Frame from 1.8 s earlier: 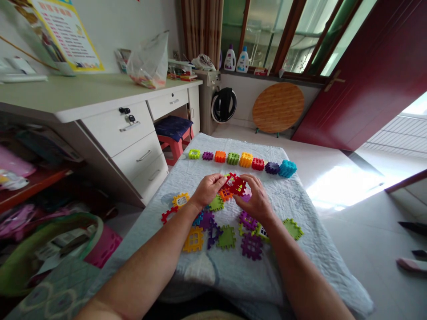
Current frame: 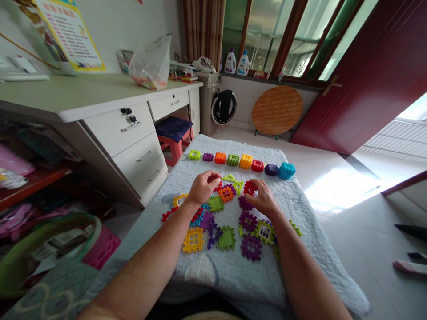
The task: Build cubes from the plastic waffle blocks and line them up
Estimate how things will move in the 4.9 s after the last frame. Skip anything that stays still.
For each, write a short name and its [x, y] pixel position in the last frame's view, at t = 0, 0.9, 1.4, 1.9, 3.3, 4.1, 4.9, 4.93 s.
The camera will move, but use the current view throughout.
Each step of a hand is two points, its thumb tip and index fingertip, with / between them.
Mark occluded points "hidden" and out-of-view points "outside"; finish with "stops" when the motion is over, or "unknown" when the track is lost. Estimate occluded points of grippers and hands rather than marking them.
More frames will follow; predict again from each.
right hand: [247, 195]/[246, 185] [244, 199]/[245, 189] [242, 200]/[245, 188] [242, 200]/[244, 188] [243, 199]/[244, 190] [249, 198]/[250, 189] [253, 195]/[256, 188] [253, 195]/[256, 188]

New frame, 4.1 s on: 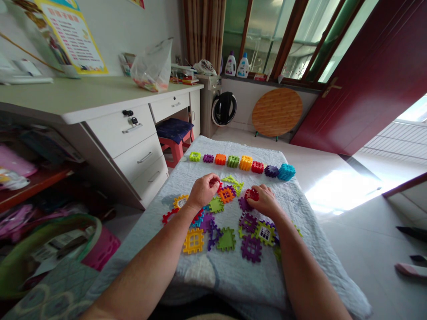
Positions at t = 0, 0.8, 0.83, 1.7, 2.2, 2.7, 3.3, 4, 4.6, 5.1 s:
red waffle tile: [252, 195] [256, 191] [255, 191] [254, 193] [254, 193] [254, 194] [258, 192] [256, 193] [265, 165] [258, 162]
right hand: [249, 199]/[250, 190] [253, 196]/[256, 189] [253, 196]/[256, 189] [252, 198]/[254, 189] [251, 198]/[255, 193] [252, 198]/[256, 193] [255, 195]/[258, 189] [252, 199]/[256, 194] [262, 171]/[263, 163] [258, 167]/[258, 161]

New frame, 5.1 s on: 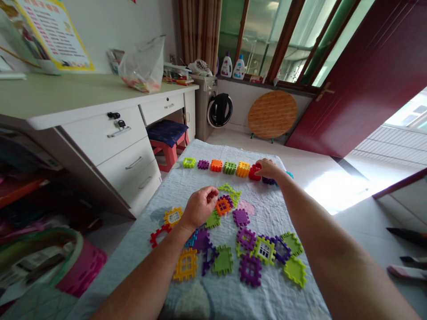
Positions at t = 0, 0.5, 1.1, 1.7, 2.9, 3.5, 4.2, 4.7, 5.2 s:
purple open waffle tile: hidden hidden hidden hidden [234, 209] [257, 199] [253, 210] [236, 214] [237, 217]
purple solid waffle tile: [241, 217] [241, 217] [241, 217] [246, 210] [234, 213] [252, 213] [252, 213] [236, 217] [236, 219]
left hand: [216, 198]/[219, 196] [216, 197]/[219, 195] [213, 196]/[216, 194] [227, 216]/[228, 198] [232, 213]/[234, 211] [229, 204]/[228, 200] [227, 205]/[227, 200] [235, 224]/[236, 203] [234, 226]/[236, 208]
right hand: [256, 174]/[256, 167] [255, 176]/[255, 169] [249, 210]/[245, 197] [245, 218]/[243, 208] [240, 207]/[236, 207] [253, 207]/[254, 191] [256, 219]/[248, 203] [238, 222]/[235, 203] [254, 205]/[251, 196]

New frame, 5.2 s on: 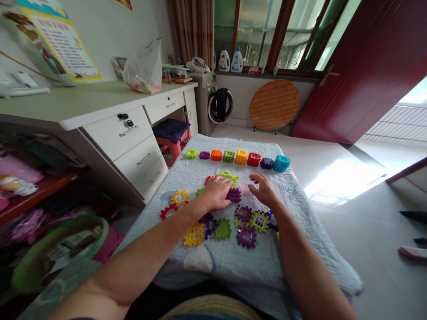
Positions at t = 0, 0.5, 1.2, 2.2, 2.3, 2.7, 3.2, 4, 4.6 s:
purple open waffle tile: [234, 195] [237, 196] [205, 152] stops
purple solid waffle tile: [234, 196] [237, 198] [205, 153] [206, 154] [206, 154] hidden hidden hidden hidden
purple window waffle tile: [246, 236] [246, 236] [246, 236] [246, 236] [246, 236] [246, 236] [249, 240] [230, 196] [230, 196]
left hand: [232, 203]/[234, 188] [233, 203]/[234, 194] [202, 159]/[205, 150] [202, 160]/[207, 154] [201, 161]/[207, 151] [209, 171]/[214, 156] [253, 256]/[261, 228] [204, 248]/[208, 209] [227, 213]/[232, 196]
right hand: [250, 185]/[248, 178] [251, 187]/[248, 181] [252, 185]/[250, 181] [254, 184]/[252, 180] [254, 184]/[252, 180] [253, 189]/[251, 185] [251, 193]/[249, 187] [261, 188]/[261, 186] [264, 185]/[263, 182]

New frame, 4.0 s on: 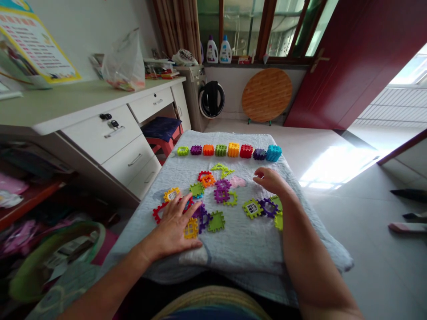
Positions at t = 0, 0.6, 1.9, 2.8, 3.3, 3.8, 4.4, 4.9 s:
navy frame waffle tile: [268, 207] [268, 207] [246, 198] [243, 200] [262, 150] [258, 151] stops
yellow window waffle tile: [191, 228] hidden [194, 206] stops
lime and white window tile: [252, 209] [252, 209] [229, 191] [232, 194] hidden hidden hidden hidden
dark purple waffle tile: [204, 220] hidden hidden hidden hidden [211, 195] [211, 195] hidden
left hand: [200, 242]/[201, 204] [220, 206]/[224, 189] [223, 191]/[231, 182] [228, 195]/[233, 183] [232, 199]/[239, 188] [237, 208]/[241, 202] [240, 213]/[245, 205] [237, 207]/[241, 201]
right hand: [254, 178]/[254, 176] [256, 175]/[255, 172] [248, 199]/[242, 188] [245, 212]/[243, 197] [263, 156]/[263, 147] [261, 155]/[259, 148] [260, 159]/[259, 148] [278, 221]/[277, 193]

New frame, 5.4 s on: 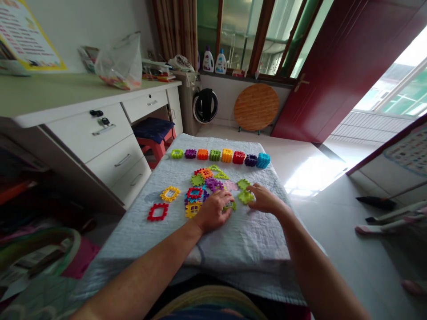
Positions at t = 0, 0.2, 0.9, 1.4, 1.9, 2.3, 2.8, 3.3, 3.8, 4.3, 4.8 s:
lime solid waffle tile: [246, 197] [240, 191] [236, 187] [238, 190] [235, 194] [225, 204] [229, 199] [237, 190] [234, 189] [233, 190] [227, 193]
left hand: [230, 208]/[236, 202] [218, 193]/[225, 190] [231, 209]/[231, 204] [224, 198]/[228, 195] [218, 198]/[226, 193] [215, 196]/[226, 191] [216, 196]/[226, 192] [219, 197]/[226, 194] [227, 201]/[230, 191] [231, 201]/[232, 188] [234, 204]/[233, 186]
right hand: [251, 204]/[246, 193] [243, 190]/[243, 188] [241, 188]/[238, 186] [236, 196]/[235, 186] [234, 200]/[234, 191] [225, 211]/[225, 201] [230, 207]/[226, 195] [236, 196]/[233, 187] [234, 196]/[231, 182] [232, 196]/[229, 181] [230, 200]/[225, 180]

